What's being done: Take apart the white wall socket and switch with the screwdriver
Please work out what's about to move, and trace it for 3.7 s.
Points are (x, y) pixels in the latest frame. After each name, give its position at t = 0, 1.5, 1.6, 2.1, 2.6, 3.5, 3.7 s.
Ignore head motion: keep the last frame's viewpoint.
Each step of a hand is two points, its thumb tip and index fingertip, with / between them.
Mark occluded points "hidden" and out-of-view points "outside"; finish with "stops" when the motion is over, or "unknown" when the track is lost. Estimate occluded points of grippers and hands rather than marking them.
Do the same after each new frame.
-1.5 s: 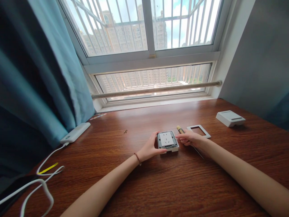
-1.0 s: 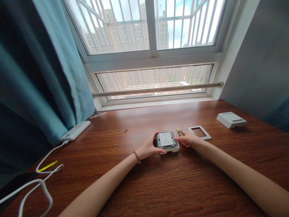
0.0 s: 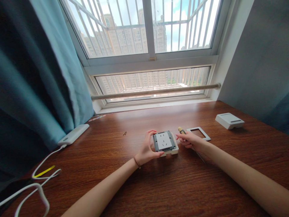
white and grey socket module: (163, 141) (184, 146) stops
white socket back box: (172, 150) hidden (161, 140) (162, 143) (162, 143) (155, 132) (156, 132)
yellow and black screwdriver: (184, 133) (193, 139) (193, 139) (192, 140) (201, 131) (214, 130) (213, 129)
right hand: (176, 135)/(178, 139) (186, 145)/(193, 144) (186, 144)/(192, 145) (186, 143)/(192, 146) (196, 131)/(198, 137) (210, 131)/(215, 131) (209, 128)/(214, 125)

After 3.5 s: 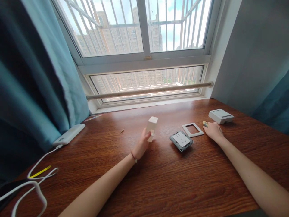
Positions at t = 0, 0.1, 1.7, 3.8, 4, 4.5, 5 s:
white socket back box: (151, 128) (152, 128) (93, 130) (99, 128) stops
left hand: (150, 131)/(152, 126) (145, 128)/(157, 127) (103, 131)/(84, 133) (106, 130)/(89, 132) (106, 126)/(86, 124) (180, 157)/(169, 130) (180, 160)/(171, 130)
right hand: (204, 126)/(207, 126) (202, 123)/(207, 121) (182, 135)/(178, 135) unknown

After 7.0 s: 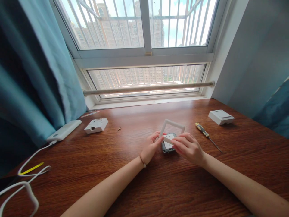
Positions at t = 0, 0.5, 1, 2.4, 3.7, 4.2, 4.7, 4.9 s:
white socket cover frame: (173, 132) (172, 141) (171, 136) (171, 140) stops
right hand: (176, 146)/(172, 142) (180, 134)/(176, 131) (179, 135)/(176, 130) (177, 139)/(175, 133) (177, 140)/(175, 134) (176, 141)/(175, 134) (175, 141)/(173, 138) (175, 142)/(174, 139)

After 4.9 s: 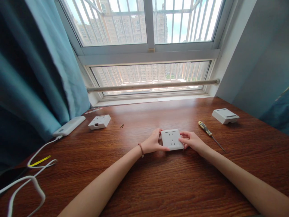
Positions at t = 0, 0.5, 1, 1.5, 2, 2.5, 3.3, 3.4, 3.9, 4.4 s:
white and grey socket module: (172, 139) (173, 132) (172, 131) (124, 113) (114, 119) stops
white socket cover frame: (172, 139) (173, 132) (172, 131) (124, 113) (114, 119) stops
left hand: (168, 151)/(165, 133) (169, 141)/(166, 134) (168, 135)/(168, 135) (118, 116)/(120, 117) (107, 120)/(108, 120) (107, 120)/(108, 121) (102, 120)/(102, 120) (102, 119)/(101, 119) (156, 140)/(153, 143) (161, 144)/(156, 145)
right hand: (177, 140)/(176, 136) (180, 135)/(179, 132) (180, 134)/(179, 130) (180, 133)/(179, 131) (179, 134)/(179, 132) (179, 134)/(179, 132) (179, 135)/(179, 132) (179, 135)/(178, 132) (178, 135)/(178, 135) (225, 114)/(243, 108)

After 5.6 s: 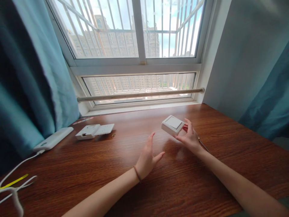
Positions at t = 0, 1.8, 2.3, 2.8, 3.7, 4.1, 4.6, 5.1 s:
yellow and black screwdriver: (200, 140) (200, 140) (193, 132) (185, 129) (183, 132) (182, 135) (182, 135) (178, 152)
white wall switch with box: (173, 125) (157, 145) stops
white switch cover frame: (173, 124) (157, 143) (157, 143) (158, 143) (158, 143) (158, 143) (156, 140) (157, 144)
left hand: (162, 152)/(154, 134) (153, 162)/(152, 139) (158, 158)/(151, 132) (159, 156)/(155, 135) (159, 156)/(155, 135) (159, 156)/(155, 135) (158, 152)/(152, 133) (162, 156)/(154, 136)
right hand: (173, 135)/(185, 119) (173, 145)/(168, 141) (190, 133)/(195, 132) (186, 124)/(189, 125) (183, 128)/(186, 130) (183, 130)/(185, 131) (183, 129)/(186, 131) (167, 148)/(171, 147)

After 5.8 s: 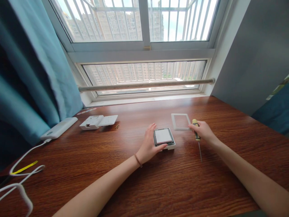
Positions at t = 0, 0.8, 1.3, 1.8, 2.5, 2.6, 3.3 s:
yellow and black screwdriver: (197, 133) (202, 131) (202, 131) (196, 123) (191, 126) (191, 129) (188, 133)
white wall switch with box: (164, 138) (164, 140) (164, 142) stops
white switch cover frame: (181, 122) (189, 124) stops
left hand: (166, 145)/(158, 125) (165, 145)/(163, 132) (165, 148)/(165, 134) (166, 150)/(166, 134) stops
right hand: (189, 126)/(193, 131) (196, 126)/(200, 129) (196, 126)/(200, 127) (196, 116)/(198, 120) (192, 124)/(195, 124) (193, 129)/(195, 127) (188, 136)/(185, 133)

